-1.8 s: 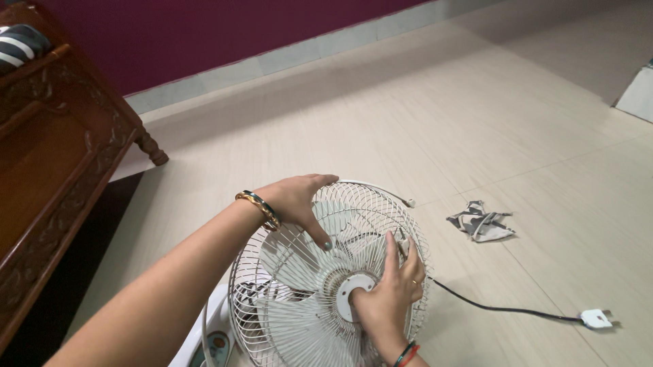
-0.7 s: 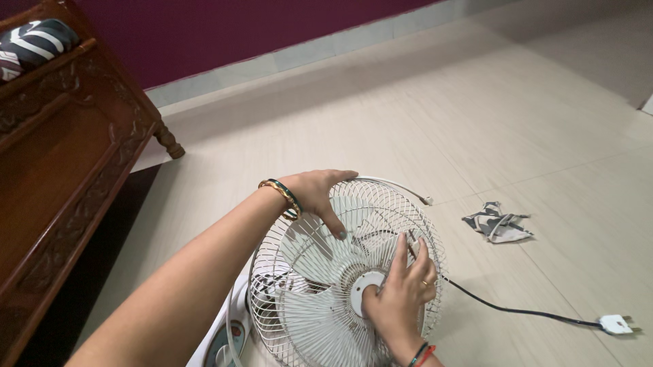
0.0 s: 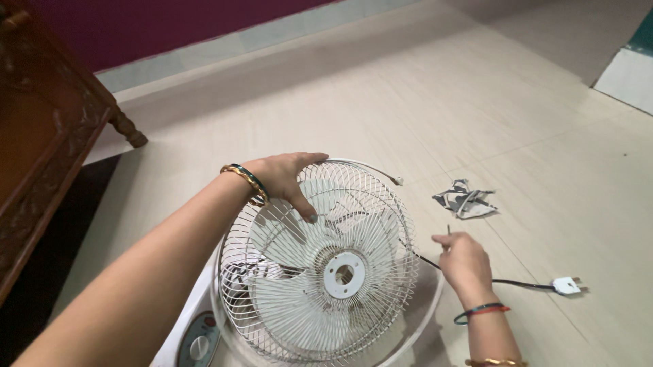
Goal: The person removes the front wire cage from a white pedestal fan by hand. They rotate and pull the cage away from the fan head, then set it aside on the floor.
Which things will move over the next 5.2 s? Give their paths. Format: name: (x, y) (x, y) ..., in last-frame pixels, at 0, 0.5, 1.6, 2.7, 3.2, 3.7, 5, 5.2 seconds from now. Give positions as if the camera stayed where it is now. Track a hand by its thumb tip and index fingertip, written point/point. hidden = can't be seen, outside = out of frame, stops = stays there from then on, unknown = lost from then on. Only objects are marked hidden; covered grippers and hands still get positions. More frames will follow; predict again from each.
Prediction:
white plastic fan rim band: (215, 280) (215, 280) (215, 280) (215, 280) (215, 280) (177, 260) (183, 262) (186, 260)
small thin screwdriver: (448, 233) (436, 251) hidden hidden hidden hidden hidden hidden
left hand: (309, 222)/(326, 157) (309, 221)/(326, 158) (309, 223)/(324, 158) (303, 227)/(318, 157) (284, 191)/(268, 142) (212, 258)/(215, 235) (214, 260)/(215, 241) (216, 260)/(217, 242)
right hand: (446, 247)/(434, 237) (426, 255)/(428, 240) (445, 335)/(466, 340) (271, 363)/(324, 277) (275, 364)/(311, 277) (282, 344)/(320, 253) (278, 338)/(320, 252) (278, 339)/(320, 252)

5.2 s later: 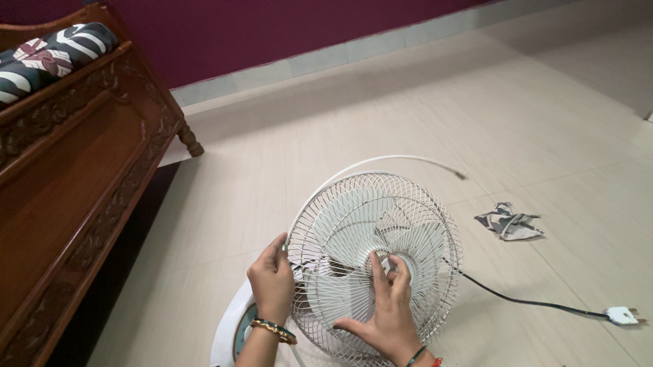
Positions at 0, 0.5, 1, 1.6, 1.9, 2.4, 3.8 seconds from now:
white plastic fan rim band: (289, 234) (290, 235) (293, 226) (301, 212) (298, 212) (297, 213) (279, 222)
left hand: (283, 250)/(284, 235) (284, 252)/(286, 235) (336, 270)/(286, 233) (342, 276)/(290, 213) (342, 273)/(298, 213) (336, 270)/(298, 217) (332, 280)/(287, 223)
right hand: (334, 323)/(374, 250) (334, 323)/(375, 250) (335, 319)/(377, 251) (345, 312)/(373, 245) (349, 308)/(372, 249) (375, 307)/(379, 260) (435, 306)/(435, 304)

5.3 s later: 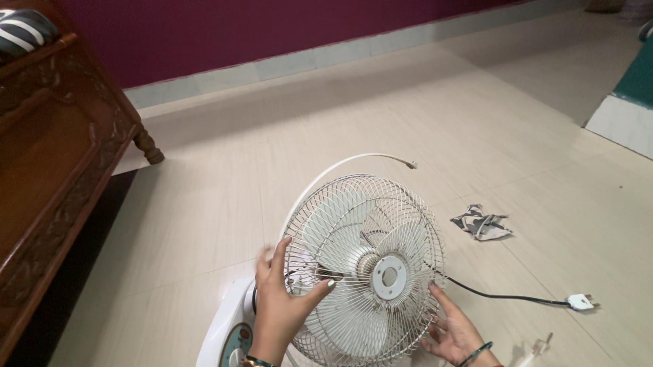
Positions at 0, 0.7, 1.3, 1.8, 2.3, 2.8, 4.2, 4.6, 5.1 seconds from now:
white plastic fan rim band: (284, 230) (279, 238) (279, 244) (270, 243) (273, 245) (276, 247) (283, 237) (287, 231) (289, 231)
left hand: (330, 286)/(289, 236) (315, 275)/(269, 241) (276, 263)/(277, 245) (264, 265)/(267, 252) (267, 268)/(268, 251) (270, 267)/(272, 250) (324, 277)/(272, 248) (344, 283)/(274, 238) (346, 282)/(278, 238)

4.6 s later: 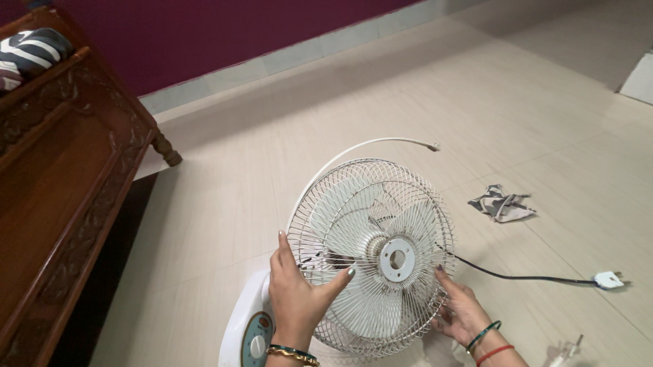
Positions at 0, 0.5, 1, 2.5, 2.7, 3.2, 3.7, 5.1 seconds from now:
right hand: (439, 269)/(440, 285) (438, 268)/(441, 284) (439, 269)/(443, 286) (449, 296)/(441, 293) (450, 296)/(442, 292) (457, 299)/(466, 292) outside (425, 312)/(423, 317)

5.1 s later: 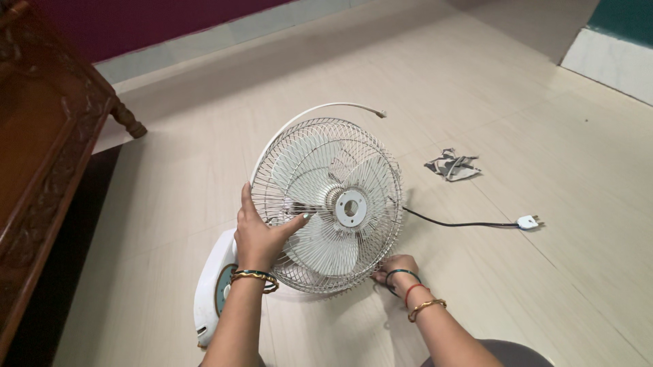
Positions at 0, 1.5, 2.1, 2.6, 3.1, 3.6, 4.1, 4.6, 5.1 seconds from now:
right hand: (381, 259)/(379, 264) (402, 222)/(388, 245) (403, 222)/(390, 243) (401, 222)/(386, 240) (398, 222)/(390, 238) (397, 222)/(391, 234) stops

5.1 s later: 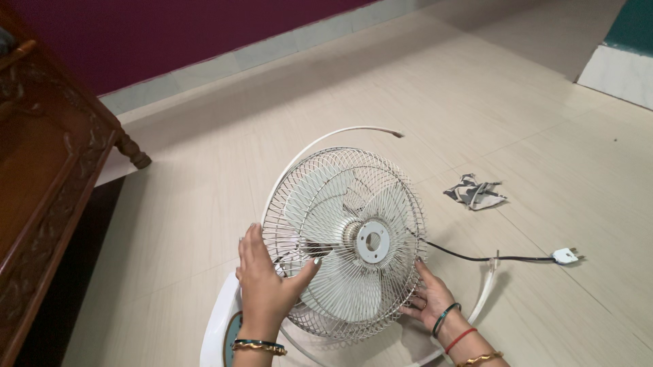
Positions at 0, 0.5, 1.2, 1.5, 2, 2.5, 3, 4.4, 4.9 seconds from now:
white plastic fan rim band: (263, 217) (264, 215) (275, 194) (276, 192) (276, 190) (275, 190) (278, 182) (284, 179) (283, 178)
left hand: (314, 264)/(256, 225) (312, 263)/(259, 227) (314, 264)/(262, 207) (311, 263)/(264, 204) (310, 263)/(260, 199) (309, 263)/(260, 198) (309, 264)/(261, 187) (311, 264)/(270, 182) (308, 260)/(270, 182)
right hand: (419, 261)/(412, 270) (417, 261)/(408, 270) (412, 257)/(403, 267) (411, 257)/(406, 268) (412, 255)/(406, 267) (412, 253)/(408, 264) (410, 251)/(408, 263) (411, 257)/(403, 265) (411, 257)/(408, 261)

